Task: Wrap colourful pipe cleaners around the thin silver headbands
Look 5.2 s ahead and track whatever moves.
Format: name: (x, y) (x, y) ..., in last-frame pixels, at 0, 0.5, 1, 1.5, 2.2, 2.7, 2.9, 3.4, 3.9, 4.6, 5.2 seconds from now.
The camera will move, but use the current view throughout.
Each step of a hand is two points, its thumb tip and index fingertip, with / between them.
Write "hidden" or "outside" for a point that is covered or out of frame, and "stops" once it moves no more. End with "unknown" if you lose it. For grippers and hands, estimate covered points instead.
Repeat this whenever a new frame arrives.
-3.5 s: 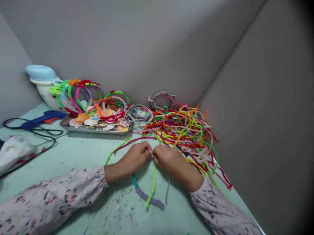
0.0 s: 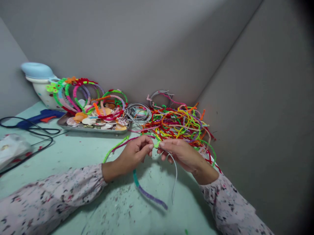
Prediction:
lime green pipe cleaner: (159, 140) (162, 139) (162, 138) (162, 137) (165, 138) (167, 139) (167, 140) (169, 138) (168, 134) (169, 137) (168, 134)
right hand: (159, 144)/(159, 151) (159, 147)/(158, 151) (159, 149)/(157, 150) (158, 148)/(156, 147) (155, 148)/(154, 149) (153, 149)/(152, 149) (154, 150)/(152, 150) (157, 148)/(154, 144) (164, 142)/(161, 140) (153, 150)/(154, 150) (154, 148)/(155, 151)

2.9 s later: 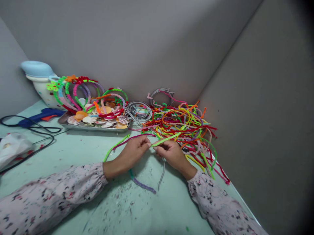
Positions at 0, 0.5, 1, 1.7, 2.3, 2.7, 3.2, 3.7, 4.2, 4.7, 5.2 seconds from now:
silver headband partly wrapped in purple and teal: (132, 175) (132, 175) (133, 175) (134, 177) (134, 178) (133, 177) (133, 176) (132, 176) (131, 180) stops
lime green pipe cleaner: (168, 138) (169, 136) (168, 132) (170, 135) (169, 132) (171, 134) (175, 155) (170, 157) (178, 171) (172, 179) (159, 186)
left hand: (149, 145)/(150, 148) (151, 147)/(153, 149) (150, 146)/(152, 148) (149, 147)/(151, 148) (149, 147)/(151, 149) (148, 147)/(149, 149) (147, 148)/(149, 150) (149, 148)/(149, 149) (151, 151)/(151, 152) stops
right hand: (154, 148)/(153, 148) (158, 146)/(155, 142) (165, 140)/(161, 138) (154, 148)/(155, 148) (155, 146)/(156, 149) (154, 150)/(152, 148) (155, 151)/(151, 151) (156, 150)/(152, 150) (155, 152)/(155, 152) stops

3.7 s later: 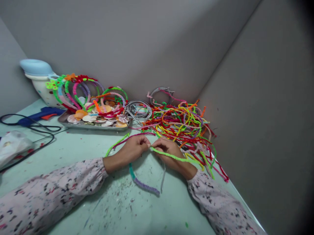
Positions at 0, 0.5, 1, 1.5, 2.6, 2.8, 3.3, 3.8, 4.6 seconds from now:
silver headband partly wrapped in purple and teal: (132, 174) (131, 177) (131, 178) (133, 179) (135, 179) (134, 176) (135, 170) (133, 169) (123, 165)
lime green pipe cleaner: (170, 155) (177, 168) (171, 176) (159, 183) (162, 177) (164, 174) (169, 169) (155, 145) (153, 153)
left hand: (148, 146)/(149, 148) (151, 149)/(151, 151) (151, 150)/(152, 151) (150, 150)/(152, 152) (150, 150)/(151, 152) (152, 148)/(152, 150) (152, 144)/(151, 146) (153, 145)/(151, 147) (153, 155)/(151, 155)
right hand: (155, 148)/(152, 149) (155, 150)/(155, 151) (154, 151)/(156, 152) (156, 152)/(155, 153) (157, 152)/(156, 153) (158, 148)/(156, 151) (153, 149)/(152, 146) (156, 147)/(154, 145) (160, 154)/(156, 156)

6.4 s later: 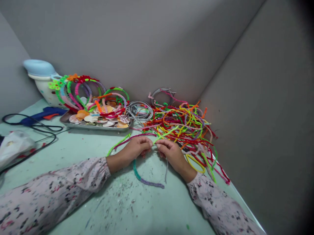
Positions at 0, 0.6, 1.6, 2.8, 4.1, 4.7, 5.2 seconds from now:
lime green pipe cleaner: (166, 134) (170, 136) (172, 141) (172, 136) (170, 136) (167, 130) (168, 131)

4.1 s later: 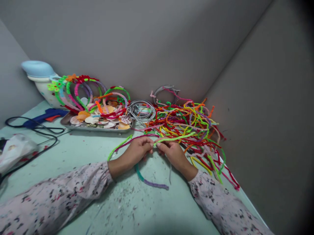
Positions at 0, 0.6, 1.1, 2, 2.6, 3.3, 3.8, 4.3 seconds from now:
lime green pipe cleaner: (173, 139) (170, 132) (171, 133) (170, 130) (169, 130) (173, 137) (172, 134) (175, 139)
right hand: (158, 143)/(155, 145) (158, 143)/(160, 149) (158, 143)/(158, 147) (158, 145)/(157, 145) (158, 145)/(157, 143) (157, 146)/(156, 145) (158, 146)/(156, 146) (158, 146)/(157, 148)

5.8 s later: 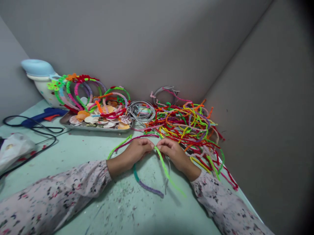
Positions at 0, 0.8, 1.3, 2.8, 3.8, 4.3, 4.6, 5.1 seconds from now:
lime green pipe cleaner: (167, 174) (158, 179) (156, 177) (160, 169) (156, 148) (156, 147) (160, 138) (168, 140)
right hand: (159, 147)/(158, 149) (158, 148)/(158, 148) (157, 149)/(156, 150) (155, 148)/(154, 144) (163, 150)/(158, 152) (163, 149)/(157, 148) (164, 139)/(163, 144) (158, 144)/(158, 150)

